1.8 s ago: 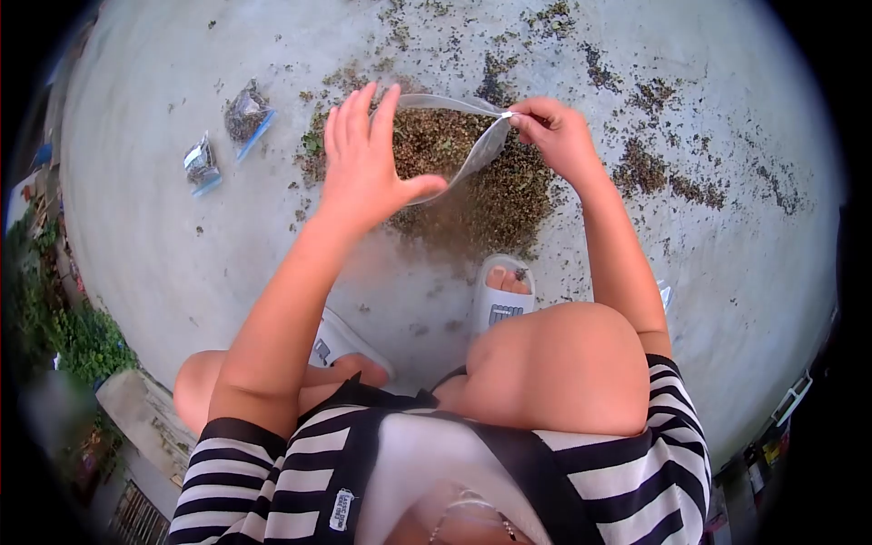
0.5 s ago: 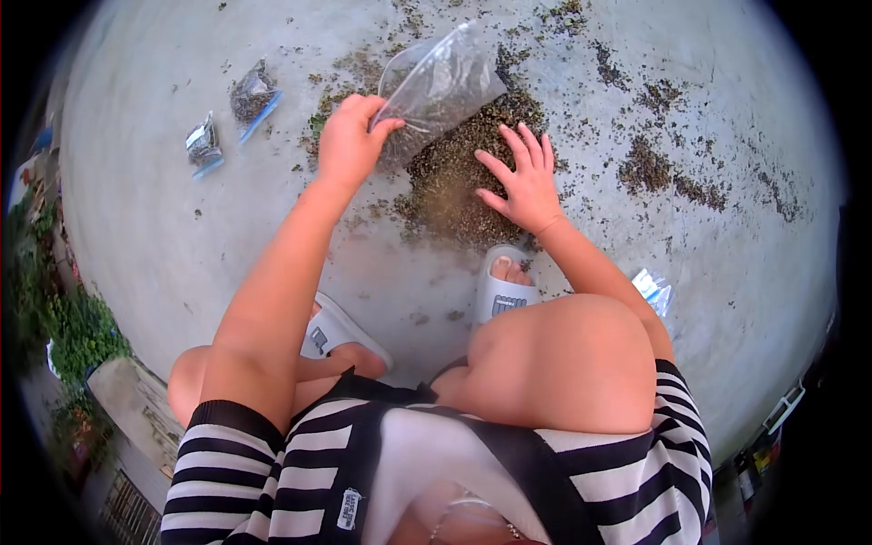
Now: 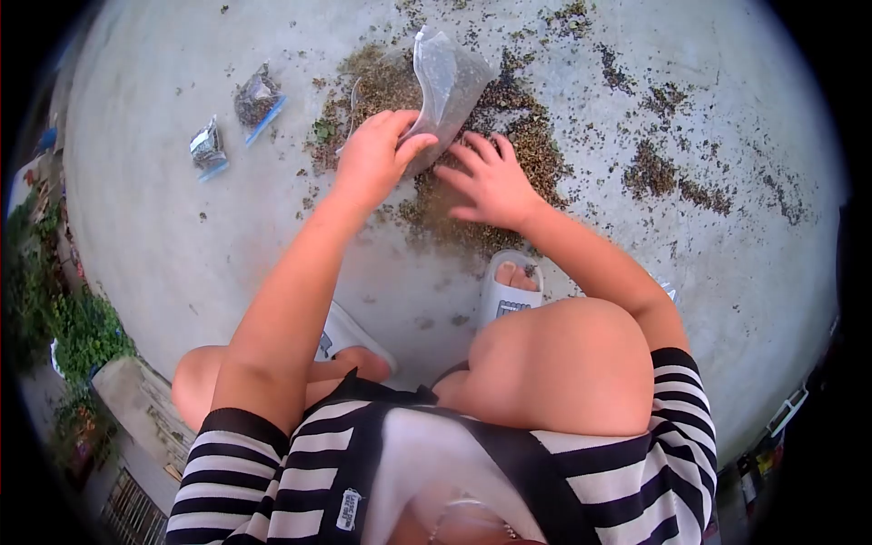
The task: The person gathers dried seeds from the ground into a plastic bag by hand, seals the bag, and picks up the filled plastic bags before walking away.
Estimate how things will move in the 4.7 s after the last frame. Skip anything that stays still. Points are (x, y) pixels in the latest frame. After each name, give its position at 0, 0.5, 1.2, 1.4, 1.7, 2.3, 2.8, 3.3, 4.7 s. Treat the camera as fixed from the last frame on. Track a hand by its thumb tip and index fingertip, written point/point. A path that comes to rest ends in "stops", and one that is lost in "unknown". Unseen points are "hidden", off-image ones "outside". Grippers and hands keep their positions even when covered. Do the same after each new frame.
large clear zip bag with white slider: (439, 93) (421, 101) (424, 103) (427, 101) (428, 102) (429, 106) (427, 112) (418, 106) (417, 104)
left hand: (427, 137)/(411, 117) (388, 124)/(377, 121) (357, 140)/(336, 106) (358, 140)/(349, 125) (358, 140)/(357, 130) (347, 149)/(348, 128) (329, 147)/(333, 125) (420, 224)/(415, 199) (353, 136)/(342, 120)
right hand: (459, 210)/(445, 167) (465, 225)/(450, 183) (487, 234)/(471, 202) (490, 195)/(490, 180) (484, 134)/(494, 131) (483, 71)/(483, 56) (521, 88)/(518, 68) (464, 225)/(462, 181) (474, 75)/(461, 57)

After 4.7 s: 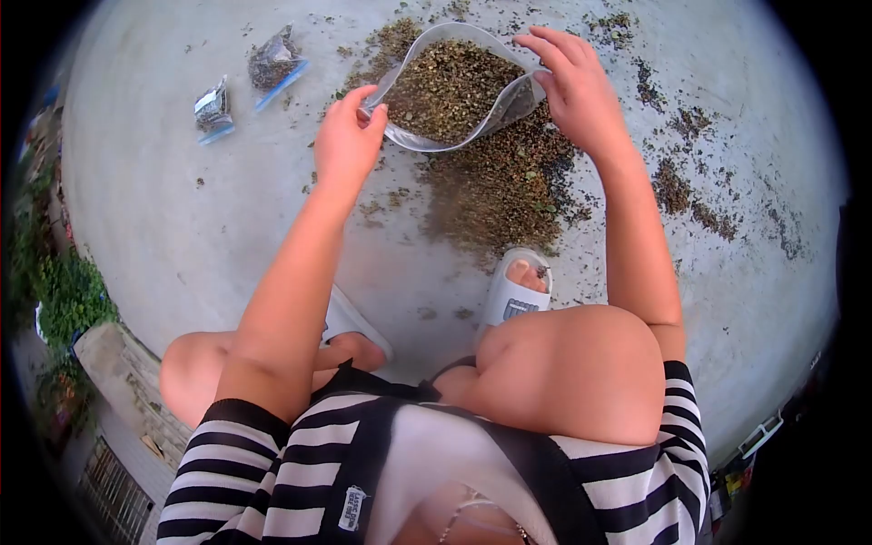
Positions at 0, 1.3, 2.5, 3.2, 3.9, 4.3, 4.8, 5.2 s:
large clear zip bag with white slider: (454, 87) (424, 65) stops
left hand: (382, 111)/(371, 92) (352, 137)/(333, 124) (468, 227)/(465, 168) (360, 92)/(341, 60) (458, 205)/(443, 152) (416, 185)/(410, 141) (388, 171)/(387, 144) (401, 143)/(399, 121)
right hand: (529, 69)/(519, 47) (545, 197)/(563, 152) (493, 223)/(487, 164) (499, 69)/(503, 32) (511, 197)/(530, 147) (505, 214)/(503, 173) (515, 208)/(516, 172) (512, 186)/(510, 154)

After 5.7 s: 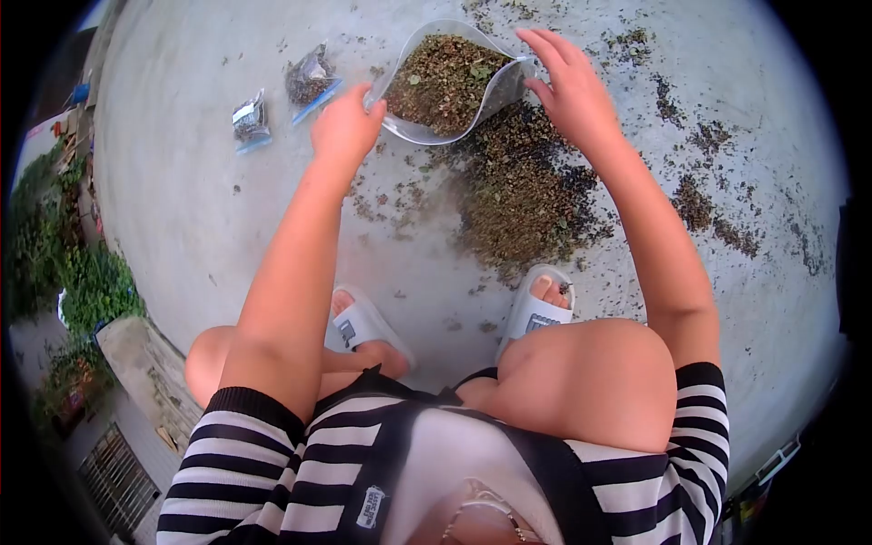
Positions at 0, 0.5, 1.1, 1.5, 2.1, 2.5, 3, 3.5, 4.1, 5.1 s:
large clear zip bag with white slider: (450, 82) (469, 135) (451, 140) (446, 138) (440, 136) (484, 139) (482, 141) (491, 145) (458, 144) (508, 151)
left hand: (375, 103)/(367, 89) (371, 148)/(380, 130) (566, 134)/(564, 115) (561, 131)/(554, 125) (549, 144)/(546, 132) (535, 145)/(538, 131) (541, 143)/(543, 134) (536, 141)/(533, 135) (566, 141)/(562, 134) (523, 147)/(520, 142)
right hand: (536, 73)/(526, 48) (569, 118)/(565, 106) (578, 126)/(576, 120) (579, 131)/(575, 123) (569, 139)/(571, 135) (567, 136)/(568, 135) (561, 136)/(565, 128) (565, 139)/(565, 133) (582, 141)/(584, 137) (582, 150)/(583, 146)

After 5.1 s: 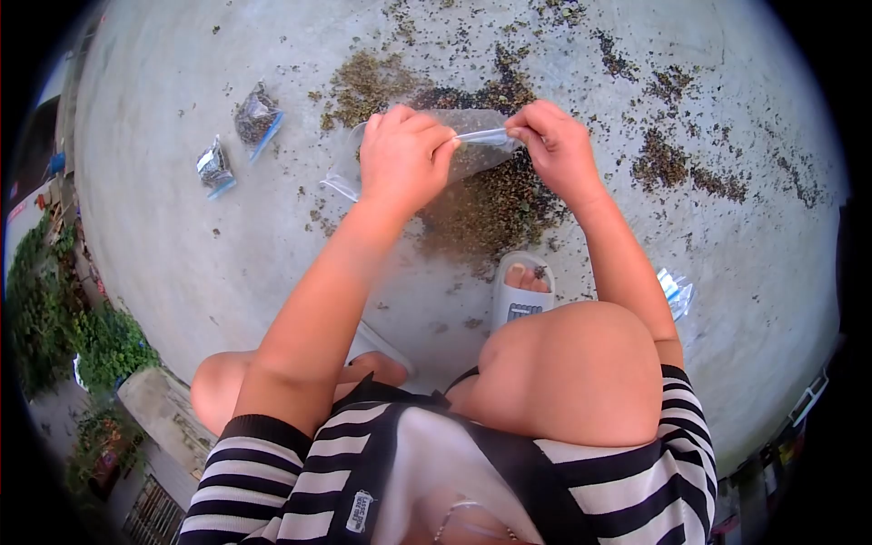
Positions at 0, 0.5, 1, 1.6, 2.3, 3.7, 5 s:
left hand: (454, 143)/(449, 138) (453, 156)/(451, 144) (444, 151)/(443, 139) (442, 142)/(437, 122) (381, 140)/(378, 135) (468, 137)/(462, 132) (435, 162)/(430, 157)
right hand: (517, 130)/(516, 126) (484, 144)/(483, 138) (492, 133)/(492, 130) (499, 130)/(499, 127) (430, 187)/(433, 144) (495, 127)/(493, 126) (504, 145)/(505, 137)

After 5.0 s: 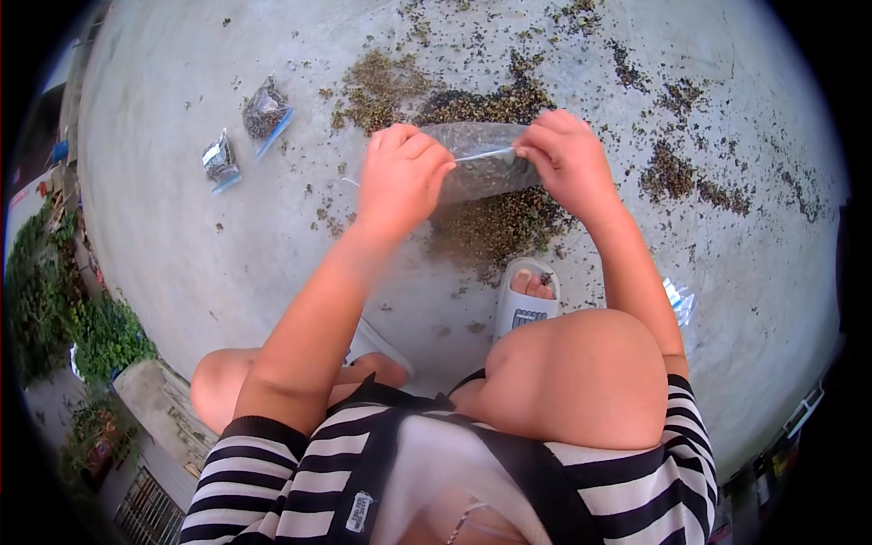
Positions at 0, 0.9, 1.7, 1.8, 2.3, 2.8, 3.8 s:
large clear zip bag with white slider: (477, 161) (466, 168) (451, 166) (450, 170) (442, 184) stops
left hand: (450, 166)/(446, 161) (397, 179)/(395, 176) (400, 159)/(432, 137) (420, 152)/(428, 138) (357, 125)/(380, 123) (410, 161)/(429, 164) (404, 116)/(420, 120)
right hand: (520, 153)/(522, 145) (519, 161)/(517, 160) (504, 152)/(500, 140) (484, 169)/(485, 142) (481, 171)/(471, 168) (484, 183)/(467, 182) (451, 234)/(445, 200)

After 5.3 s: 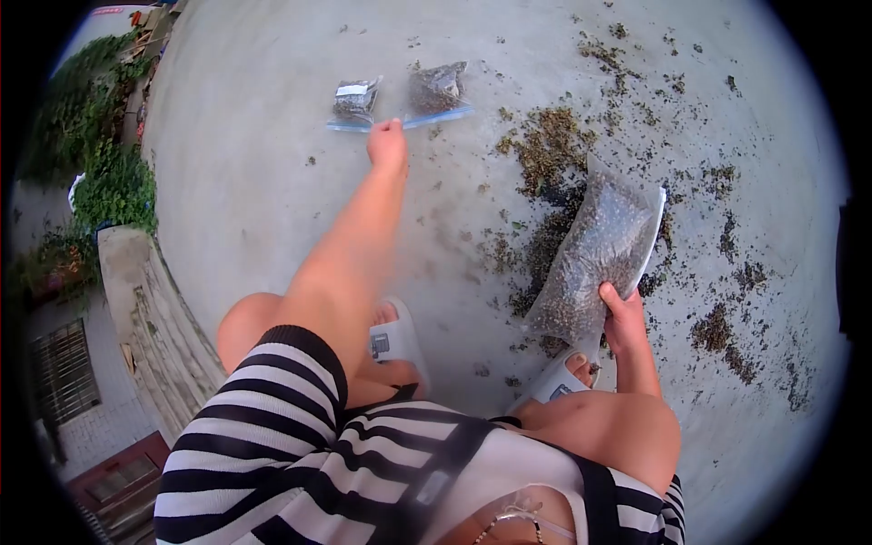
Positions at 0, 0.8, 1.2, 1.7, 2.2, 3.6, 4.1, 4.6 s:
large clear zip bag with white slider: (599, 252) (576, 235) (585, 242) (428, 192) (148, 451) (184, 544) hidden hidden
medium seed bag with blue zip: (439, 93) (354, 78) (367, 90) (358, 163) hidden (160, 534) hidden hidden
small seed bag with blue zip: (354, 105) (357, 115) (362, 124) hidden hidden hidden hidden hidden
left hand: (398, 115)/(394, 123) (332, 67)/(340, 79) (359, 73)/(366, 90) (376, 173)/(384, 183) (149, 448)/(193, 451) outside/(181, 535) unknown
right hand: (603, 284)/(601, 262) (580, 272)/(583, 254) (586, 277)/(592, 262) (414, 243)/(450, 227) (100, 465)/(143, 418) (156, 538)/(165, 532) outside outside

